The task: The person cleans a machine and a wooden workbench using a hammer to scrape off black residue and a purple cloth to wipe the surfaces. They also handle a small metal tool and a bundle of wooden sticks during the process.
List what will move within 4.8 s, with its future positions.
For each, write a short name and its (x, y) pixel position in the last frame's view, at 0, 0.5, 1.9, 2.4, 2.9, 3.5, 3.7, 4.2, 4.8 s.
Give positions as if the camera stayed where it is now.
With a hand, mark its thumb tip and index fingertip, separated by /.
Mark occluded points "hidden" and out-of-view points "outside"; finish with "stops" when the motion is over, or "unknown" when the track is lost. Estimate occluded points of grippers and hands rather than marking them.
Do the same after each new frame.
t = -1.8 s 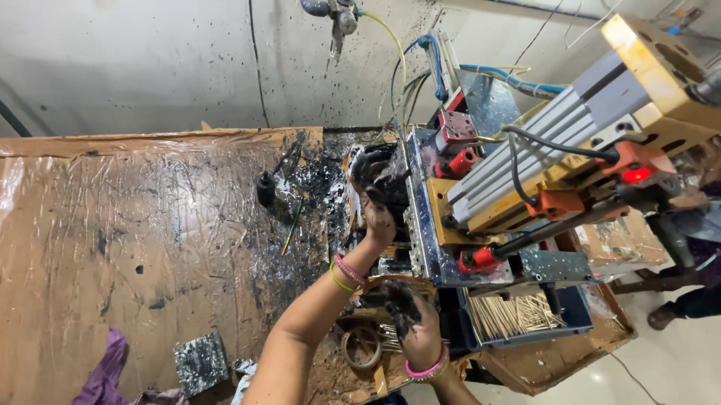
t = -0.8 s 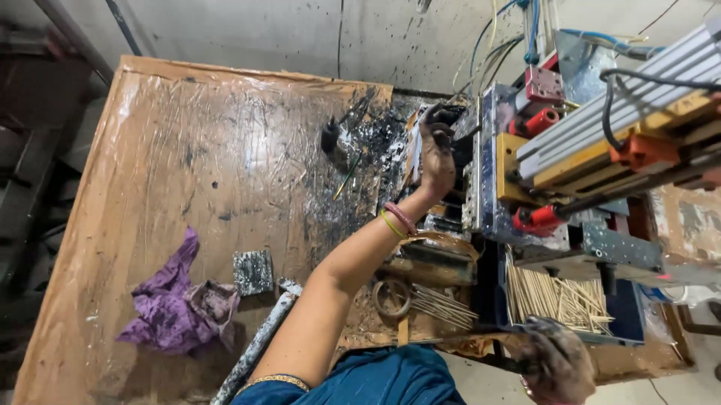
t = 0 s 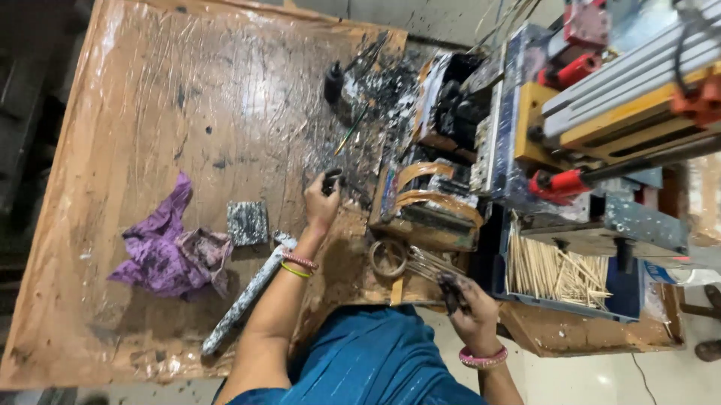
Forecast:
small black squeeze bottle: (333, 83) (333, 83) (333, 83) (333, 83) (333, 83) (333, 83) (333, 83) (345, 70) (373, 72)
left hand: (340, 184)/(339, 173) (357, 209)/(358, 200) unknown
right hand: (443, 295)/(446, 282) (440, 277)/(443, 259) (661, 244)/(653, 232) (585, 220)/(584, 212) (596, 212)/(593, 203) (584, 221)/(598, 216) (576, 229)/(589, 225) (569, 242)/(586, 234) (586, 232)/(590, 227)

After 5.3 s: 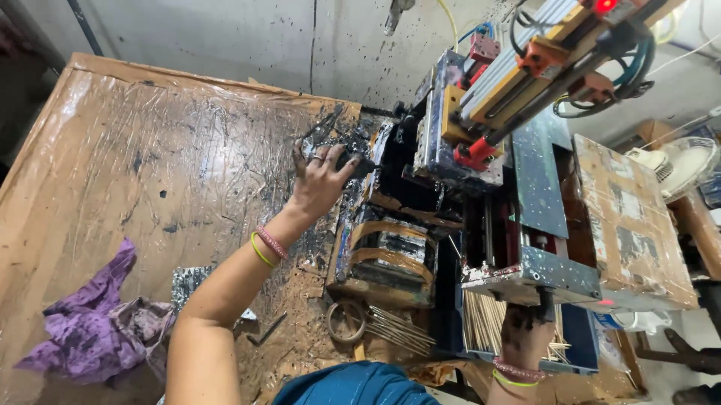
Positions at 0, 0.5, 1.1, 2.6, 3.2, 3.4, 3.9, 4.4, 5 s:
small black squeeze bottle: (347, 162) (348, 166) (350, 167) (255, 203) stops
left hand: (340, 173)/(356, 159) (340, 180)/(362, 166) (342, 174)/(361, 160) (227, 251)/(197, 239) (225, 264)/(206, 248) (227, 265)/(215, 252) (272, 236)/(267, 223) (396, 187)/(390, 154) (400, 164)/(386, 166)
right hand: (537, 295)/(535, 281) (533, 302)/(525, 300) (529, 310)/(535, 303) (520, 311)/(533, 295) (528, 305)/(538, 288) (535, 311)/(543, 298) (539, 299)/(538, 286) (513, 327)/(506, 315) (492, 331)/(487, 315)

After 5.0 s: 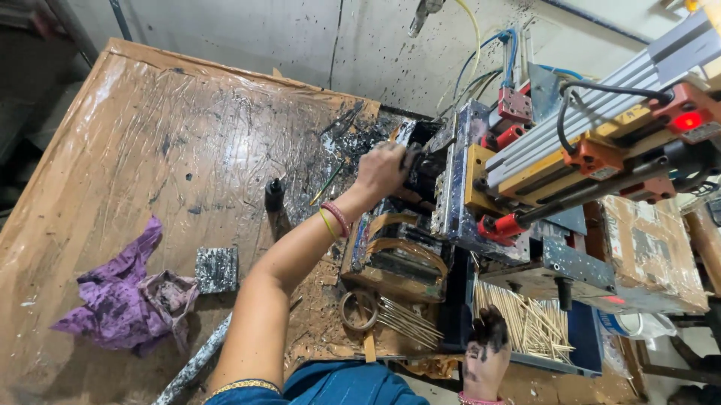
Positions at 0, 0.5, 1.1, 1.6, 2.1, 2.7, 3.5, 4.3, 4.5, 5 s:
left hand: (415, 161)/(400, 162) (411, 154)/(411, 145) (426, 136)/(410, 150) (429, 139)/(417, 151) (418, 144)/(406, 147) (413, 153)/(419, 138) (420, 189)/(425, 163) (419, 175)/(429, 150) (420, 175)/(411, 142) (425, 178)/(421, 148)
right hand: (497, 328)/(492, 313) (391, 291)/(394, 271) (405, 296)/(404, 283) (418, 300)/(415, 287) (423, 304)/(422, 292) (421, 311)/(420, 297) (422, 322)/(425, 305) (414, 318)/(415, 303) (419, 319)/(422, 301) (413, 317)/(412, 303)

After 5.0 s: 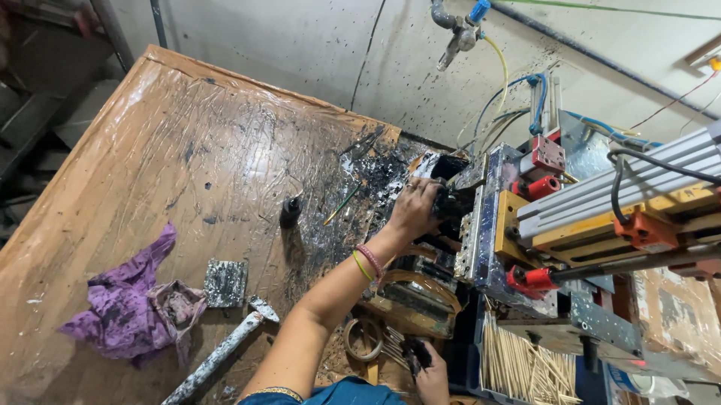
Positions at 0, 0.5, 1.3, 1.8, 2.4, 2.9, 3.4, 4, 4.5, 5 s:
left hand: (439, 215)/(438, 185) (438, 213)/(437, 186) (416, 220)/(427, 197) (334, 234)/(335, 222) (281, 267)/(280, 254) (289, 270)/(295, 271) (288, 293)/(331, 260) (374, 362)/(375, 302) (330, 300)/(314, 255) (167, 312)/(133, 293)
right hand: (412, 354)/(413, 339) (416, 361)/(422, 343) (473, 361)/(475, 344) (534, 362)/(539, 351) (531, 354)/(517, 344) (499, 351)/(490, 355) (410, 332)/(389, 298) (368, 288)/(319, 280) (391, 288)/(333, 279) (382, 285)/(329, 277)

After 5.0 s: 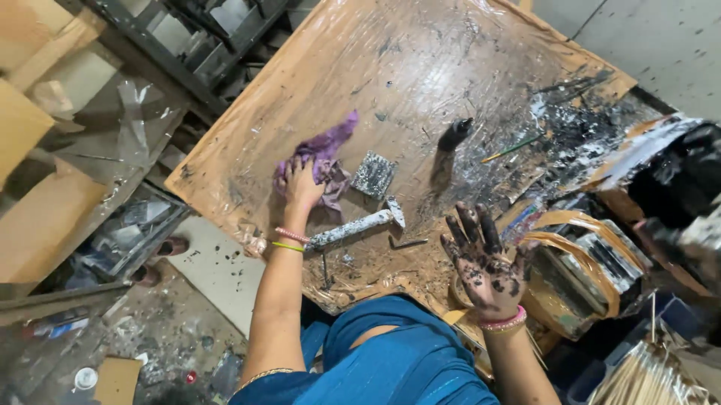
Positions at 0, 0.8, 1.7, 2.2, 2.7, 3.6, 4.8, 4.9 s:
stained purple cloth: (317, 166) (448, 172) (550, 209) (497, 215) (433, 160) (472, 212) (485, 191) (476, 200)
left hand: (326, 179)/(309, 154) (374, 191)/(416, 202) (455, 247)/(482, 210) (445, 252)/(475, 223) (399, 132)/(418, 124) (453, 214)/(455, 185) (466, 220)/(475, 180) (472, 237)/(483, 188)
right hand: (540, 240)/(482, 207) (454, 175)/(453, 162) (530, 190)/(517, 170) (503, 184)/(478, 167) (446, 241)/(416, 212) (552, 203)/(488, 168) (498, 208)/(480, 190) (465, 217)/(465, 202)

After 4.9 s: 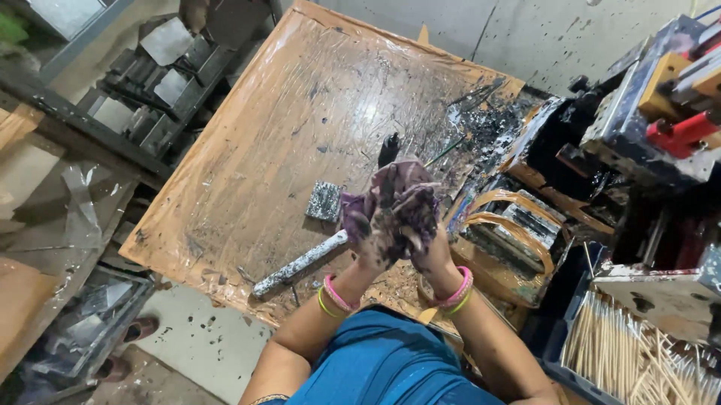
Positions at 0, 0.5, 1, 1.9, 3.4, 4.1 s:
stained purple cloth: (394, 208) (452, 204) (378, 231) (266, 194) (248, 204) (248, 204)
left hand: (410, 243)/(411, 199) (359, 211)/(362, 174) (385, 262)/(386, 223) (291, 205)/(286, 192) (355, 227)/(356, 211) (521, 165)/(531, 140)
right hand: (404, 228)/(402, 215) (484, 210)/(464, 192) (401, 220)/(385, 209) (659, 366)/(668, 343) (710, 372)/(700, 340) (667, 379)/(634, 356)

